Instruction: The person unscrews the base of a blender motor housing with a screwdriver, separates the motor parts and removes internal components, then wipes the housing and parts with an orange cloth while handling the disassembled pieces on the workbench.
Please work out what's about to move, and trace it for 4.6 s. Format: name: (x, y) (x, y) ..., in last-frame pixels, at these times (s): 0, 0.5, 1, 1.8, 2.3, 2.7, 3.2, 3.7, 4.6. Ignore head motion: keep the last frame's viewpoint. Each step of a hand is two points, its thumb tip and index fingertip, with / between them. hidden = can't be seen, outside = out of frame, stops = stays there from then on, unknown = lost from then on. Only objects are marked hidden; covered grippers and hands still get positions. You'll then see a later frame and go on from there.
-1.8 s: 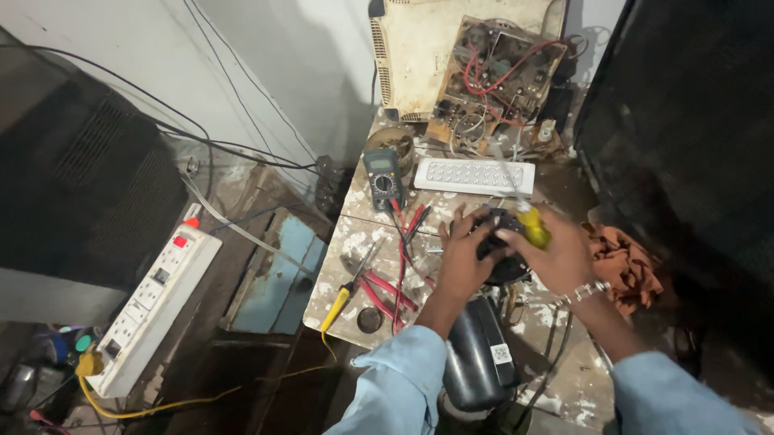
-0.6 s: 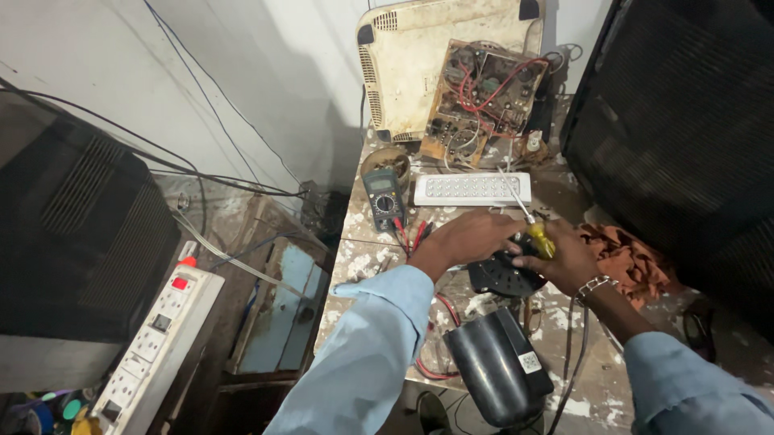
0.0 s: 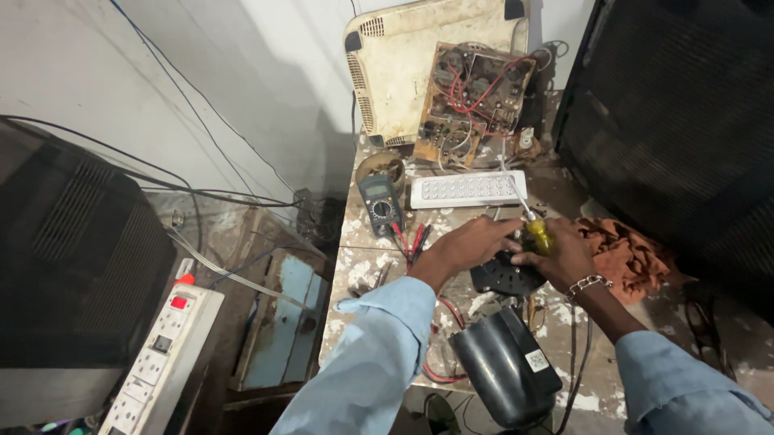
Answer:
yellow-handled screwdriver: (533, 224) (538, 224) (543, 227) (568, 232) (625, 283) (628, 313) (594, 301) (599, 299) (540, 327)
motor with round black perforated base: (508, 265) (510, 266) (515, 262) (515, 254) (517, 250) (510, 245) (508, 257) (508, 263) (481, 247)
left hand: (502, 240)/(525, 223) (515, 235)/(523, 229) (516, 236)/(522, 227) (511, 249)/(509, 230) (514, 245)/(498, 231) (510, 245)/(487, 228) (510, 245)/(487, 234) (507, 255)/(484, 240) (483, 237)/(465, 231)
right hand: (514, 263)/(536, 231) (516, 261)/(536, 234) (515, 259)/(542, 237) (552, 243)/(555, 247) (605, 298)/(623, 286) (612, 322)/(631, 315) (588, 310)/(597, 292) (582, 304)/(592, 295) (515, 335)/(532, 349)

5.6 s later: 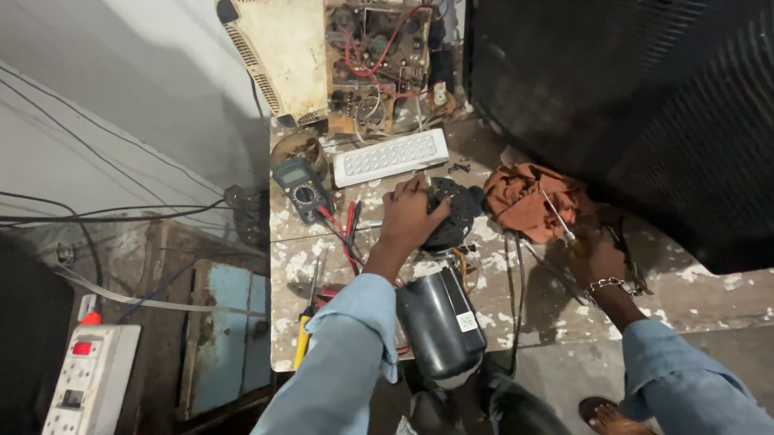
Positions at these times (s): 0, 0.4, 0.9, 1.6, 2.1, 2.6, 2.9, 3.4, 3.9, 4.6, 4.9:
yellow-handled screwdriver: (571, 239) (567, 248) (567, 248) (568, 260) stops
motor with round black perforated base: (446, 215) (443, 214) (439, 214) (425, 215) stops
left hand: (449, 203)/(425, 178) (447, 212)/(422, 189) (443, 209)/(417, 181) (386, 193)/(381, 163) (317, 197)/(353, 162) (324, 244)/(324, 250) (322, 300)/(322, 302) (393, 286)/(390, 282) (446, 286)/(438, 279) (429, 274)/(423, 267) (433, 254)/(426, 247)
right hand: (562, 243)/(575, 229) (565, 255)/(573, 242) (568, 248)/(576, 236) (389, 231)/(387, 182) (347, 246)/(329, 198) (360, 271)/(344, 254) (454, 261)/(455, 260) (519, 252)/(517, 239) (553, 304)/(550, 293) (508, 240)/(505, 230) (492, 207)/(491, 197)

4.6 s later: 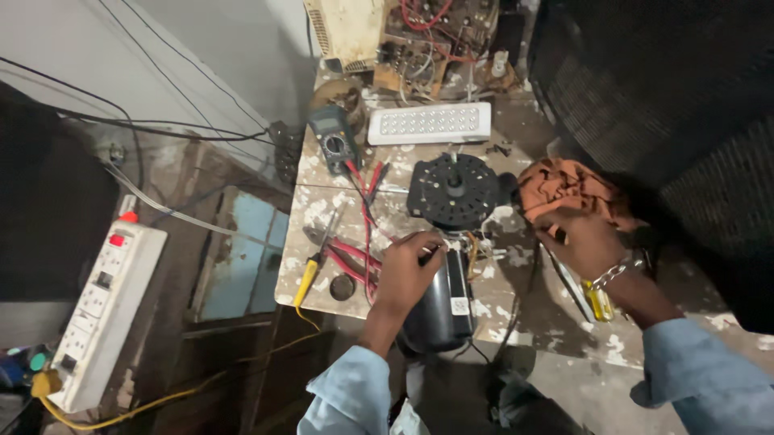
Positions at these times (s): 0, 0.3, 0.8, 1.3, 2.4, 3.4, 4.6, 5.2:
orange cloth: (571, 193) (585, 189) (567, 198) (576, 171) (563, 164) (531, 152) (448, 96) (547, 71)
left hand: (445, 250)/(441, 241) (453, 231)/(449, 223) (551, 256)/(553, 249) (515, 193)/(530, 193) (498, 151)/(535, 144) (501, 150)/(520, 149) (436, 66)/(457, 52) (454, 71)/(487, 62)
right hand: (538, 236)/(538, 225) (530, 197)/(532, 186) (577, 207)/(593, 201) (603, 170)/(623, 156) (522, 141)/(519, 153) (531, 112)/(513, 100) (433, 155)/(468, 108) (477, 80)/(495, 86)

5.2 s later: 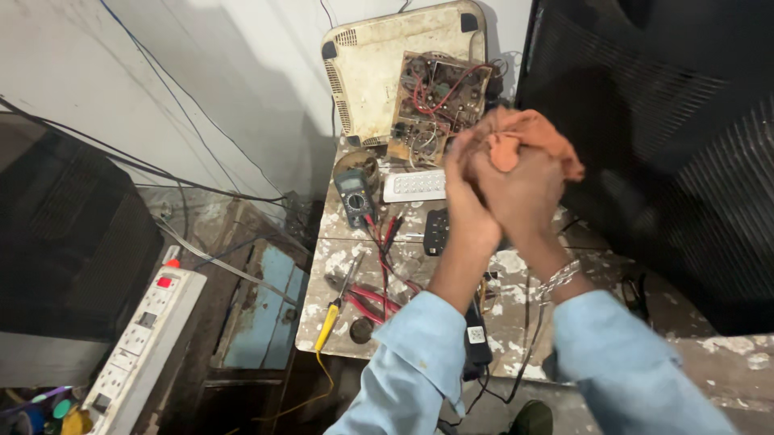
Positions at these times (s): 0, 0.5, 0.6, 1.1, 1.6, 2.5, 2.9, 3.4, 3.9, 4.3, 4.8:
orange cloth: (526, 143) (518, 181) (521, 187) (501, 207) (488, 214) (490, 185) (503, 213) (490, 228) (499, 162) (475, 193) (517, 139)
left hand: (455, 146)/(480, 139) (498, 117)/(511, 125) (501, 126)/(520, 134) (474, 115)/(474, 126) (486, 115)/(473, 122) (477, 137)/(481, 131) (485, 165)/(496, 163) (457, 157)/(521, 135) (501, 143)/(505, 126) (578, 224)/(589, 189) (502, 143)/(495, 111)
right hand: (476, 150)/(488, 155) (539, 159)/(520, 168) (556, 149)/(552, 153) (506, 171)/(493, 143) (501, 175)/(498, 161) (538, 135)/(531, 139) (559, 124)/(512, 107) (574, 118)/(499, 91) (471, 201)/(469, 196) (485, 216)/(486, 185) (538, 146)/(488, 147)

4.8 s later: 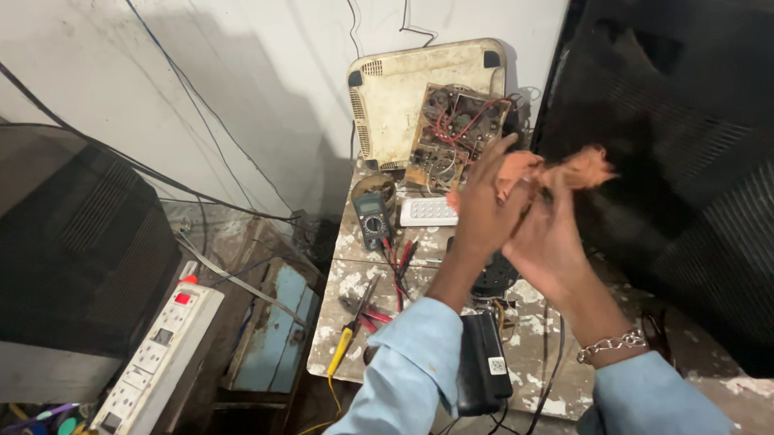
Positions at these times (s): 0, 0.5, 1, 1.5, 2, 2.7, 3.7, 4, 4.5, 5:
orange cloth: (538, 173) (610, 164) (501, 238) (509, 255) (490, 261) (497, 230) (484, 285) (469, 285) (507, 283) (478, 265)
motor with round black perforated base: (490, 273) (490, 273) (483, 259) (480, 270) (480, 273) (490, 261) (468, 270) (477, 254) (478, 265) (484, 259)
left hand: (524, 176)/(518, 145) (550, 248)/(507, 196) (495, 301)/(460, 244) (476, 313)/(451, 259) (480, 317)/(431, 247) (496, 321)/(443, 253) (470, 321)/(425, 268) (472, 319)/(445, 272) (486, 321)/(436, 260) (487, 316)/(435, 257)
right hand: (559, 181)/(509, 179) (588, 153)/(592, 149) (494, 260)/(497, 226) (515, 278)/(510, 228) (502, 302)/(483, 257) (503, 258)/(489, 225) (493, 329)/(472, 282) (471, 318)/(441, 265) (514, 308)/(490, 266) (486, 292)/(478, 248)

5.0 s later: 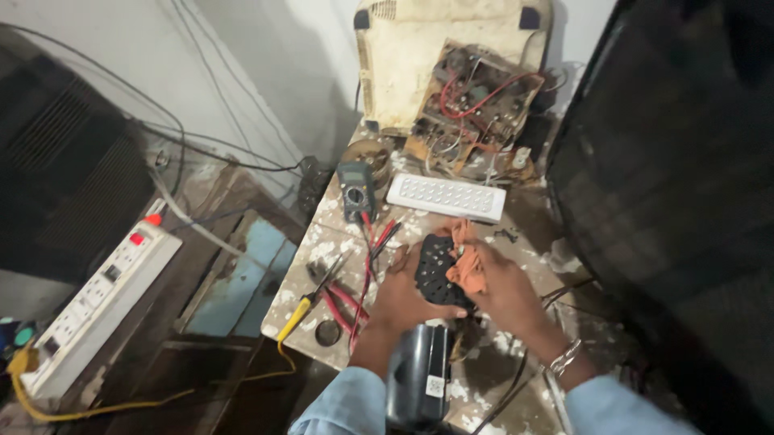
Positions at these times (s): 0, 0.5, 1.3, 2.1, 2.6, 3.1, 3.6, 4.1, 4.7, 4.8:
orange cloth: (466, 260) (472, 280) (486, 253) (477, 283) (482, 280) (482, 279) (428, 282) (452, 301) (431, 300) (432, 299)
black plastic motor housing: (418, 376) (418, 376) (418, 376) (418, 376) (416, 369) (412, 357) (404, 358) stops
left hand: (461, 316)/(422, 240) (440, 323)/(405, 247) (445, 325)/(406, 246) (442, 318)/(413, 242) (440, 352)/(375, 297) (444, 392)/(375, 322) (424, 384)/(379, 319) (421, 384)/(386, 322) (415, 392)/(384, 320) (413, 390)/(386, 319)
right hand: (467, 290)/(471, 241) (447, 311)/(463, 280) (482, 274)/(478, 235) (492, 342)/(456, 296) (504, 323)/(469, 284) (507, 326)/(470, 278) (407, 296)/(401, 280) (450, 316)/(446, 318) (441, 337)/(432, 333) (443, 332)/(438, 331)

